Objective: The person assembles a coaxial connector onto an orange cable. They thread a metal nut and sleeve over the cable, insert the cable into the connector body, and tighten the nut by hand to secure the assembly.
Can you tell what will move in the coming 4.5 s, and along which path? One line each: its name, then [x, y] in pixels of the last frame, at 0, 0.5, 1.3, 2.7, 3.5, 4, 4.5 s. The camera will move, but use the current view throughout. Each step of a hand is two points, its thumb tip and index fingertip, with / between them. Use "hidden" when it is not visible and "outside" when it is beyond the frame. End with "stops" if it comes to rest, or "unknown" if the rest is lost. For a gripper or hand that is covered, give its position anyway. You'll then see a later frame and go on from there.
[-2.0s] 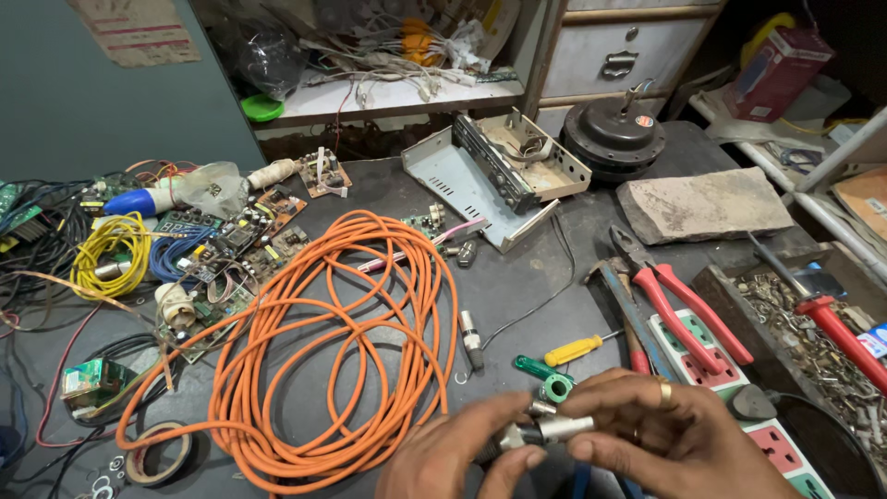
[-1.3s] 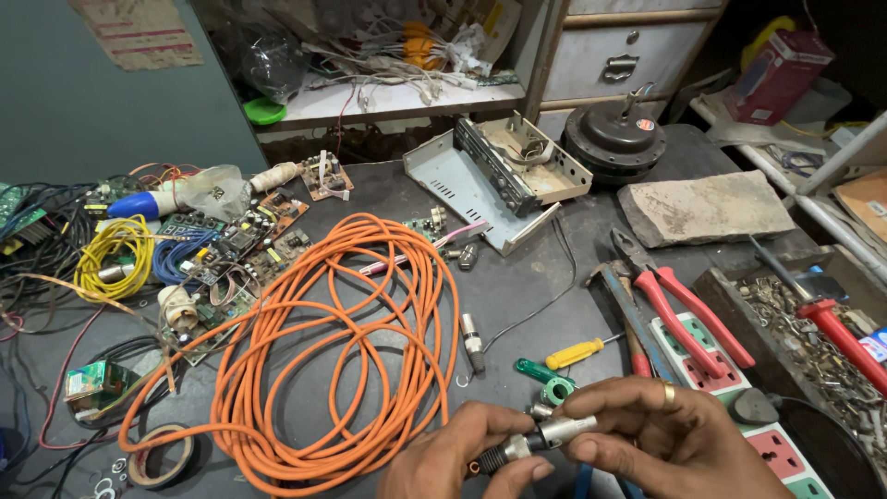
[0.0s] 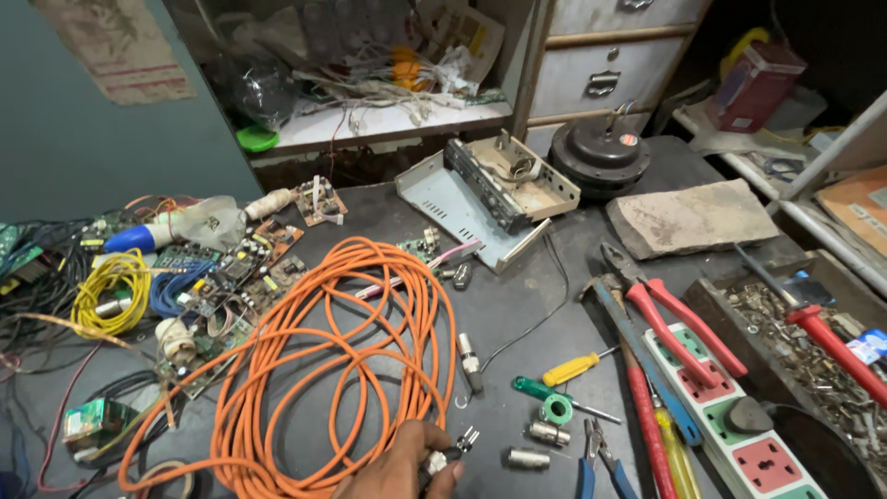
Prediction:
assembled silver connector with grey boot: [470, 363] [470, 363] [470, 363] [570, 431] [570, 437] [561, 441] [571, 445]

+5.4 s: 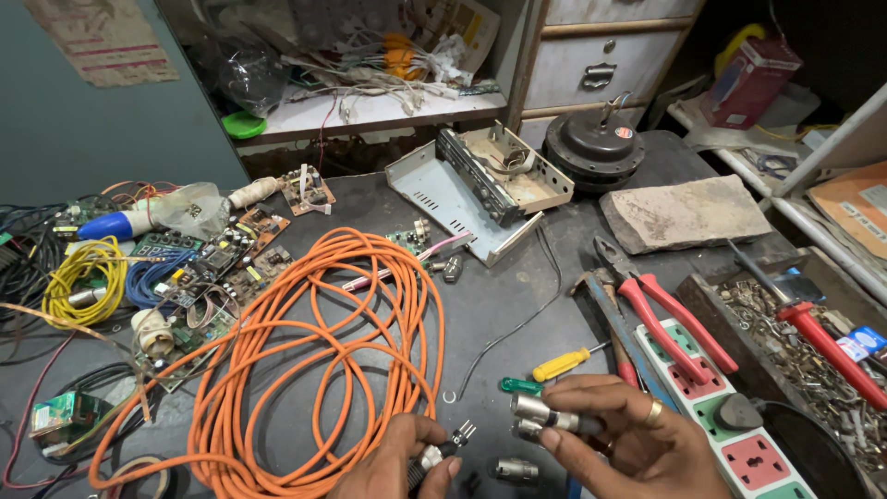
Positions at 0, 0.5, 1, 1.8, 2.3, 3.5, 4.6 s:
assembled silver connector with grey boot: [552, 414] [562, 410] [561, 396] [557, 383] [505, 348] [556, 372] [529, 374]
right hand: [559, 436]/[554, 401] [571, 435]/[574, 377] [576, 423]/[571, 384] [575, 396]/[581, 395] [509, 363]/[514, 341] [586, 382]/[571, 341] [530, 402]/[533, 345]

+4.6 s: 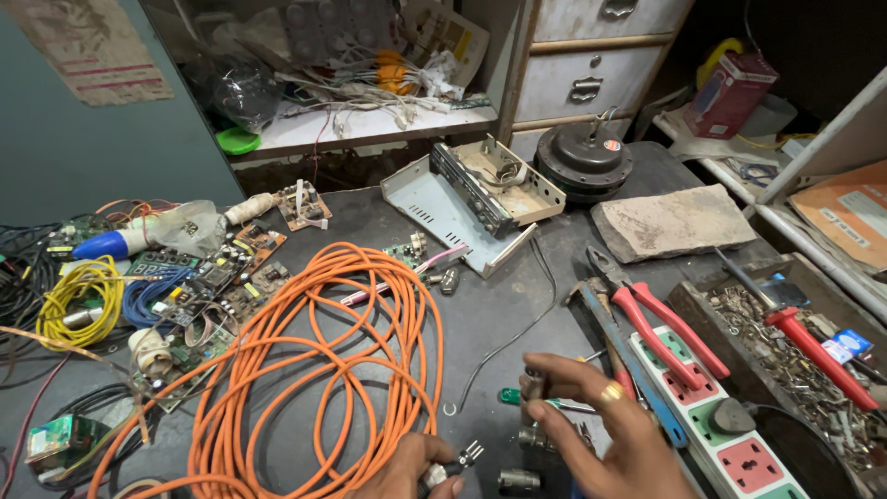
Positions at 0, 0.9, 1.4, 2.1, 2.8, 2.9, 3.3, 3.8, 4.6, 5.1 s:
pinned connector body with black ribbed boot: [441, 473] [448, 476] [448, 472] [473, 479] [480, 484] [481, 482] [478, 485] [488, 485] [452, 468] [455, 470]
hollow silver connector sleeve: [518, 480] [526, 474] [542, 438] [534, 450] [527, 458] [529, 455] [565, 438] [583, 458] [548, 446] [549, 448]
assembled silver connector with grey boot: [534, 388] [511, 366] stops
left hand: [458, 474]/[442, 452] [455, 489]/[447, 451] [467, 472]/[452, 446] [495, 489]/[485, 451] [501, 490]/[493, 461] [502, 491]/[495, 461] [505, 483]/[497, 455] [519, 484]/[506, 457] [474, 457]/[464, 439] [475, 459]/[466, 439]
right hand: [535, 416]/[537, 358] [528, 492]/[523, 455] [570, 412]/[551, 417] [565, 420]/[550, 424] [552, 437]/[538, 440] [555, 435]/[537, 435] [592, 430]/[550, 401] [602, 436]/[563, 396] [554, 469]/[548, 391] [552, 467]/[550, 376]

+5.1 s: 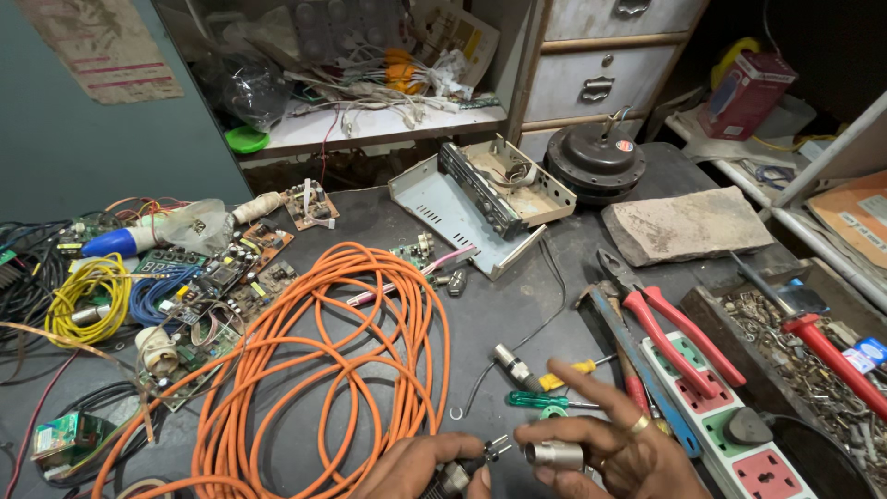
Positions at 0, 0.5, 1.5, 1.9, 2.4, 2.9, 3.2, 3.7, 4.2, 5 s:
pinned connector body with black ribbed boot: [459, 474] [476, 477] [468, 474] [467, 475] [474, 485] [481, 484] [478, 483] [452, 476] [443, 469] [423, 460]
hollow silver connector sleeve: [554, 453] [539, 432] [605, 451] [590, 435] [587, 435] [594, 473] [576, 465] [552, 449] hidden hidden
assembled silver connector with grey boot: [516, 367] [516, 367] [516, 367] [516, 367] [516, 367] [516, 367] [516, 367] [516, 367] [516, 367] [588, 461]
left hand: [479, 462]/[470, 443] [496, 473]/[488, 449] [500, 460]/[488, 437] [499, 463]/[487, 443] [512, 469]/[494, 453] [507, 476]/[491, 451] [506, 475]/[489, 450] [485, 454]/[466, 438] [480, 451]/[462, 429] [451, 433]/[435, 422]
right hand: [558, 472]/[557, 380] [559, 455]/[532, 422] [612, 395]/[577, 450] [601, 391]/[567, 450] [596, 396]/[564, 451] [607, 407]/[560, 450] [589, 406]/[559, 474] [581, 410]/[559, 423] [569, 382]/[564, 382] [601, 463]/[562, 447]

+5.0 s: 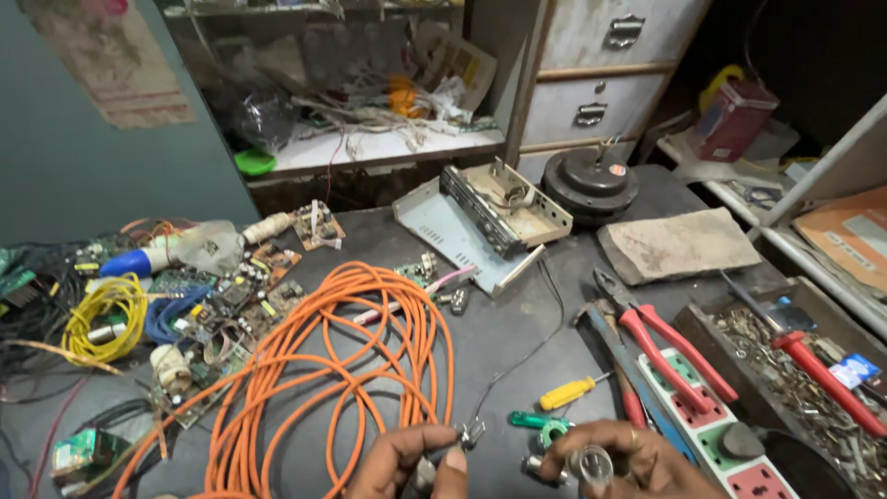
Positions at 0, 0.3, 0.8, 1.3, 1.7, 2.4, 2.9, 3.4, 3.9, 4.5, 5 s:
pinned connector body with black ribbed boot: [431, 467] [439, 458] [441, 456] [440, 462] [441, 466] [437, 462] [438, 460] [437, 463] [442, 469] [449, 470] [477, 480]
hollow silver connector sleeve: hidden hidden hidden hidden hidden hidden hidden hidden [588, 437] [594, 422] [593, 418]
assembled silver connector with grey boot: [592, 467] [581, 476] [570, 444] [561, 418] [561, 419] [531, 447] [577, 473] [510, 449] [508, 479] [508, 479] hidden
left hand: [458, 440]/[442, 430] [465, 440]/[447, 426] [462, 441]/[445, 425] [470, 443]/[450, 427] [473, 442]/[453, 427] [467, 439]/[448, 425] [468, 439]/[449, 423] [470, 439]/[452, 424] [474, 446]/[456, 430] [480, 448]/[462, 432] [508, 460]/[487, 443]
right hand: [605, 469]/[566, 455] [633, 465]/[562, 464] [608, 473]/[565, 467] [595, 445]/[566, 455] [596, 438]/[558, 449] [554, 464]/[543, 436] [604, 486]/[565, 454] [533, 474]/[534, 446] [626, 424]/[564, 383] [618, 411]/[575, 378] [610, 404]/[581, 388]

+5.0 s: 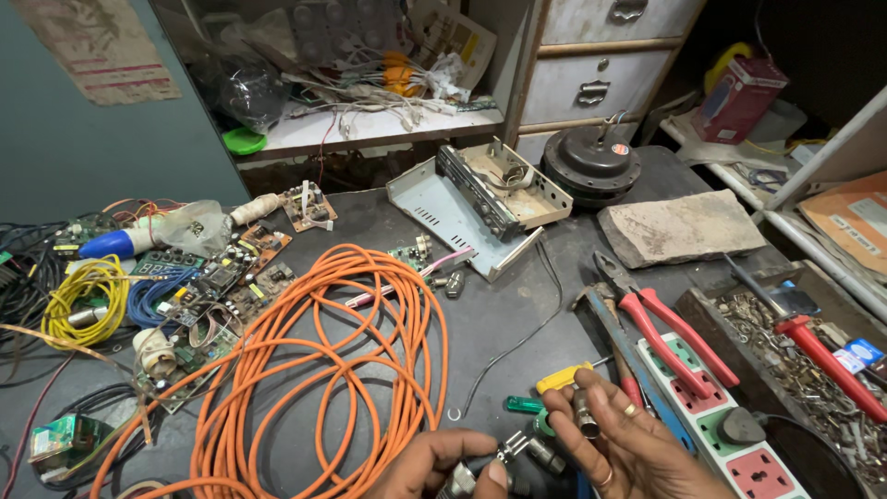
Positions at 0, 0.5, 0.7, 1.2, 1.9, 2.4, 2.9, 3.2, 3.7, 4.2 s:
pinned connector body with black ribbed boot: [467, 475] [473, 478] [472, 479] [474, 479] [477, 474] [478, 471] [489, 471] [495, 471] [512, 474] [513, 478]
hollow silver connector sleeve: [585, 412] [593, 423] [581, 428] [573, 422] [627, 454] [557, 473] [569, 442] [565, 449] [568, 448] [565, 456]
left hand: [499, 455]/[477, 437] [507, 461]/[488, 440] [505, 463]/[486, 440] [500, 469]/[480, 442] [526, 498]/[515, 473] [498, 482]/[486, 462] [509, 464]/[486, 448] [512, 464]/[495, 443] [529, 477]/[517, 457] [526, 498]/[537, 466]
right hand: [603, 398]/[574, 381] [613, 384]/[574, 405] [604, 391]/[566, 400] [606, 402]/[562, 408] [630, 437]/[574, 434] [593, 472]/[554, 440] [574, 446]/[577, 419] [571, 452]/[572, 437] [583, 451]/[577, 425] [629, 454]/[580, 429]

